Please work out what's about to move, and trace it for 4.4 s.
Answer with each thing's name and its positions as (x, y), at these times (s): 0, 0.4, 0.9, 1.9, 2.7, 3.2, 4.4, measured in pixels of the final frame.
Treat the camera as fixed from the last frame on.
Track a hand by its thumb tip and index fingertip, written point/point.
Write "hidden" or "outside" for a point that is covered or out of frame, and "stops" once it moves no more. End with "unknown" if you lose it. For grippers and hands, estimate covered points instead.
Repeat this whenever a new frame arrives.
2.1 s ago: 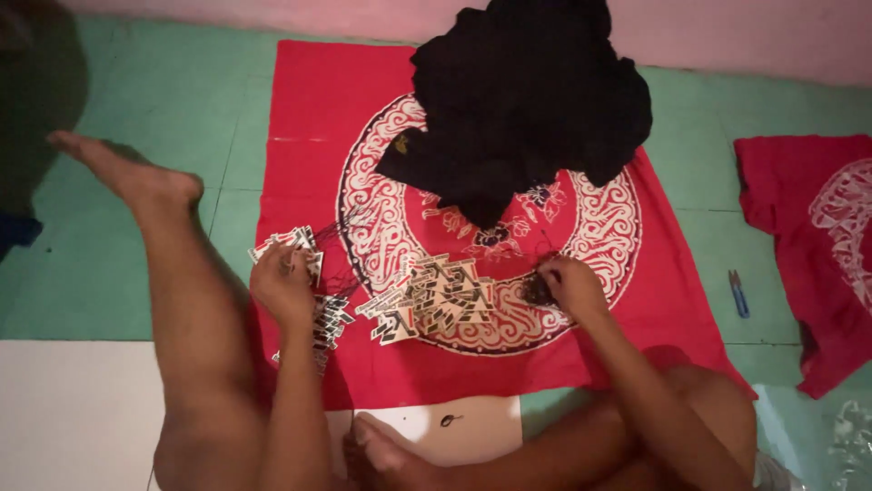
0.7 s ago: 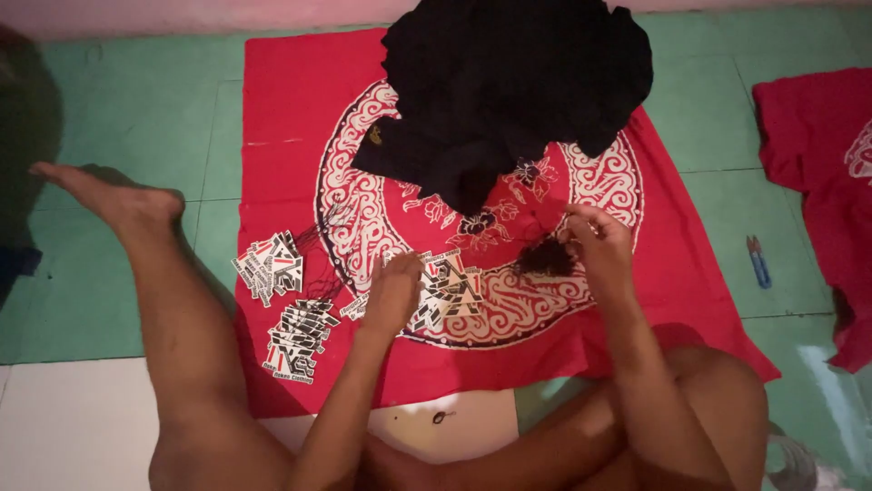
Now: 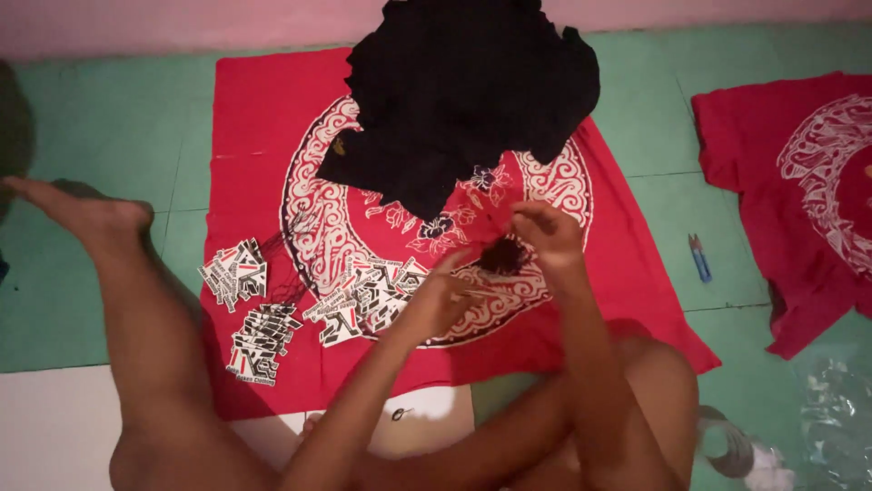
printed paper hang tag: (463, 269) (492, 269) (480, 251) (394, 286) (391, 289) (393, 294) (386, 296)
thin black tag string: (510, 228) (524, 220) (543, 206) (422, 278) (418, 282) stops
left hand: (474, 304)/(480, 292) (500, 272)/(503, 269) (481, 257)/(483, 251) (405, 292)/(404, 290) (411, 304)/(404, 292) (411, 308)/(404, 298) (409, 304)/(401, 290)
right hand: (514, 221)/(515, 207) (538, 205)/(537, 194) (570, 192)/(574, 180) (420, 281)/(422, 271) (427, 288)/(426, 285) (422, 294)/(425, 288) (418, 288)/(421, 283)

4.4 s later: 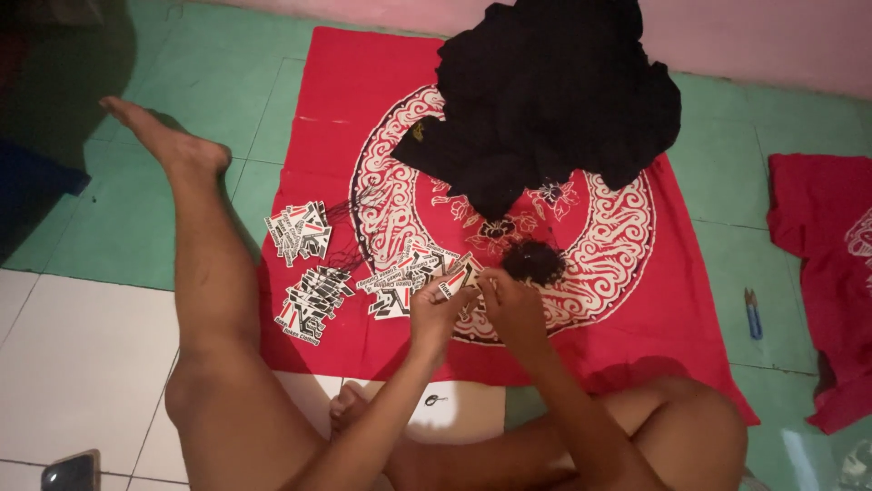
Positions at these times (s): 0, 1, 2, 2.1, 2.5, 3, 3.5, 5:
printed paper hang tag: (454, 282) (443, 281) (441, 280) (441, 280) (443, 293) (431, 290) (446, 285) (459, 293)
left hand: (475, 294)/(468, 280) (462, 289)/(456, 274) (455, 292)/(450, 265) (453, 290)/(441, 251) (467, 290)/(468, 284) (453, 283)/(456, 280) (452, 295)/(441, 251) (469, 304)/(471, 290)
right hand: (479, 282)/(482, 278) (489, 277)/(491, 277) (480, 295)/(477, 295) (479, 297)/(475, 296) (475, 292)/(474, 293) (527, 262)/(531, 276) (486, 289)/(489, 266) (476, 299)/(479, 296)

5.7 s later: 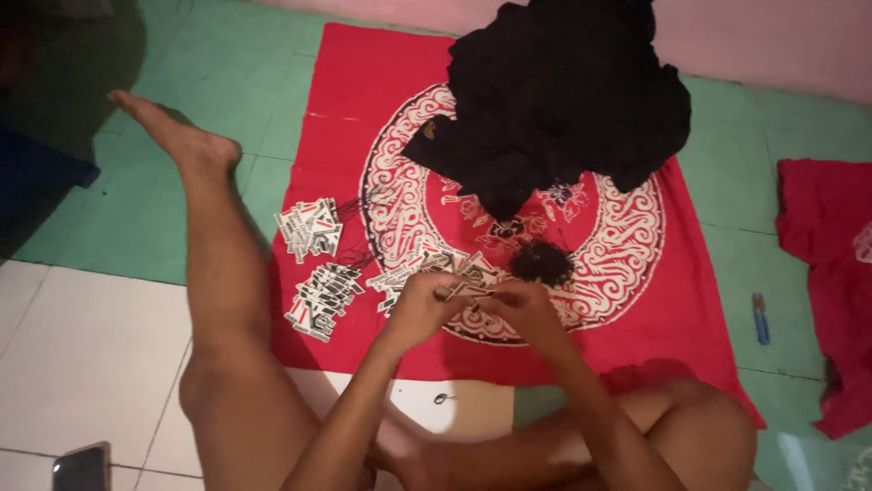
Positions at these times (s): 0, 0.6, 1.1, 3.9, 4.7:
printed paper hang tag: (465, 292) (367, 241) (308, 227) (310, 217) (310, 217)
thin black tag string: (484, 292) (404, 253) (365, 217) (356, 196) (356, 196)
left hand: (474, 304)/(476, 293) (358, 242)/(365, 230) (301, 232)/(314, 223) (459, 247)/(457, 236) (454, 246)/(447, 246)
right hand: (479, 305)/(482, 296) (418, 267)/(422, 256) (401, 216)/(403, 208) (804, 478)/(800, 465) (617, 305)/(612, 291)

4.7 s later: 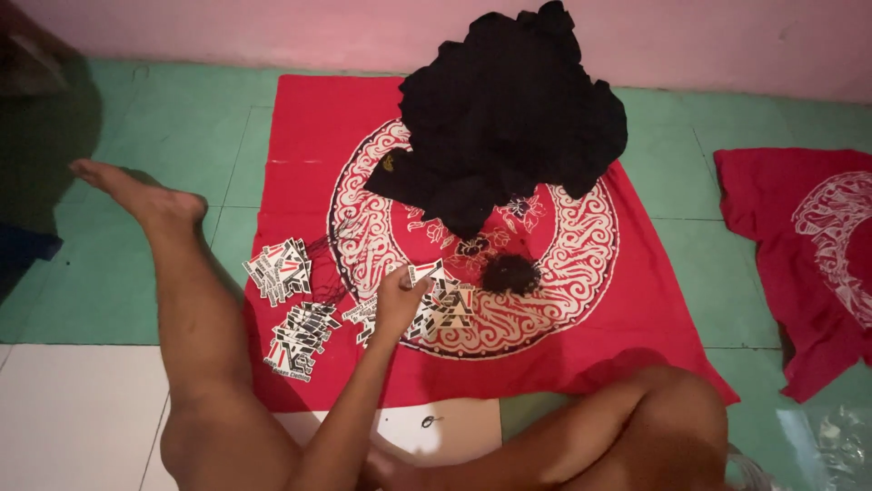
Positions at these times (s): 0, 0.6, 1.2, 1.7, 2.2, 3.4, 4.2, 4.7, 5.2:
printed paper hang tag: (425, 274) (430, 285) (434, 285) (431, 287) (433, 290) (444, 295) (423, 296) (425, 297) (435, 299)
thin black tag string: hidden hidden (526, 275) (538, 247) (516, 255) (461, 293) (457, 297) stops
left hand: (429, 282)/(422, 283) (427, 301)/(430, 305) (428, 304)/(428, 310) (427, 306)/(429, 305) (431, 302)/(434, 293) (458, 307)/(457, 301) (436, 303)/(433, 288) (436, 304)/(433, 287) (444, 303)/(435, 269)
right hand: (597, 318)/(590, 304) (516, 289)/(502, 265) (525, 275)/(529, 270) (550, 247)/(542, 243) (517, 255)/(515, 251) (464, 304)/(466, 301) (468, 307)/(470, 296) stops

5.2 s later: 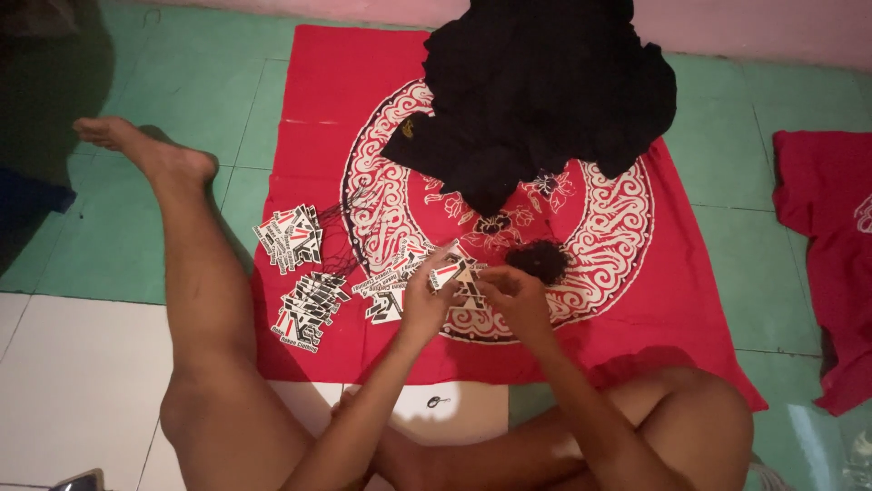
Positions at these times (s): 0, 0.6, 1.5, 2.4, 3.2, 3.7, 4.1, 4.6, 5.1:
printed paper hang tag: (447, 274) (435, 282) (441, 272) (451, 284) (455, 290) (453, 293) (443, 286) (423, 275) (370, 272)
thin black tag string: (473, 278) (464, 279) (483, 268) (479, 278) (481, 284) (473, 294) (483, 277) (479, 273) (404, 277)
left hand: (456, 279)/(449, 242) (456, 277)/(460, 275) (451, 281)/(431, 245) (468, 282)/(466, 272) (478, 290)/(480, 282) (467, 291)/(476, 285) (457, 287)/(464, 275) (435, 280)/(437, 272) (365, 271)/(376, 260)
right hand: (477, 289)/(480, 274) (476, 292)/(471, 280) (510, 266)/(505, 272) (487, 283)/(488, 276) (482, 290)/(483, 282) (475, 303)/(480, 293) (510, 271)/(509, 268) (543, 260)/(546, 265) (421, 288)/(422, 283)

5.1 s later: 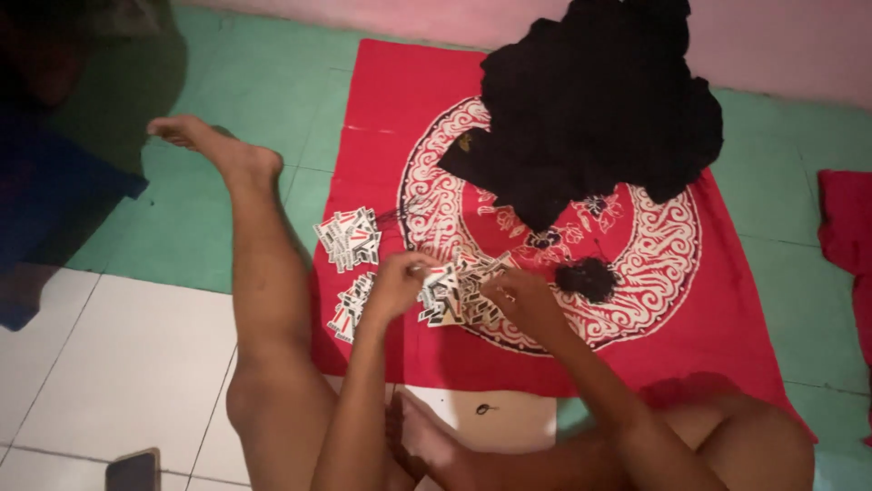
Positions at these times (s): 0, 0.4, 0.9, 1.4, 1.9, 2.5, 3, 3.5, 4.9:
printed paper hang tag: (435, 274) (354, 276) (346, 236) (358, 227) (357, 235) stops
thin black tag string: (469, 281) (396, 264) (391, 218) (400, 215) stops
thin black tag string: hidden hidden hidden hidden hidden (594, 271) (625, 253) (656, 252) (652, 236)
left hand: (431, 272)/(442, 263) (346, 283)/(354, 281) (338, 235)/(349, 232) (367, 232)/(359, 220) (508, 305)/(512, 282) (519, 317)/(517, 278) (510, 313)/(511, 281) (505, 311)/(510, 276) (505, 303)/(508, 294)
right hand: (482, 293)/(483, 288) (425, 258)/(426, 258) (420, 218)/(423, 216) (467, 250)/(475, 232) (581, 292)/(587, 266) (598, 276)/(596, 269) (638, 246)/(636, 238) (690, 236)/(692, 230) (658, 239)/(660, 233)

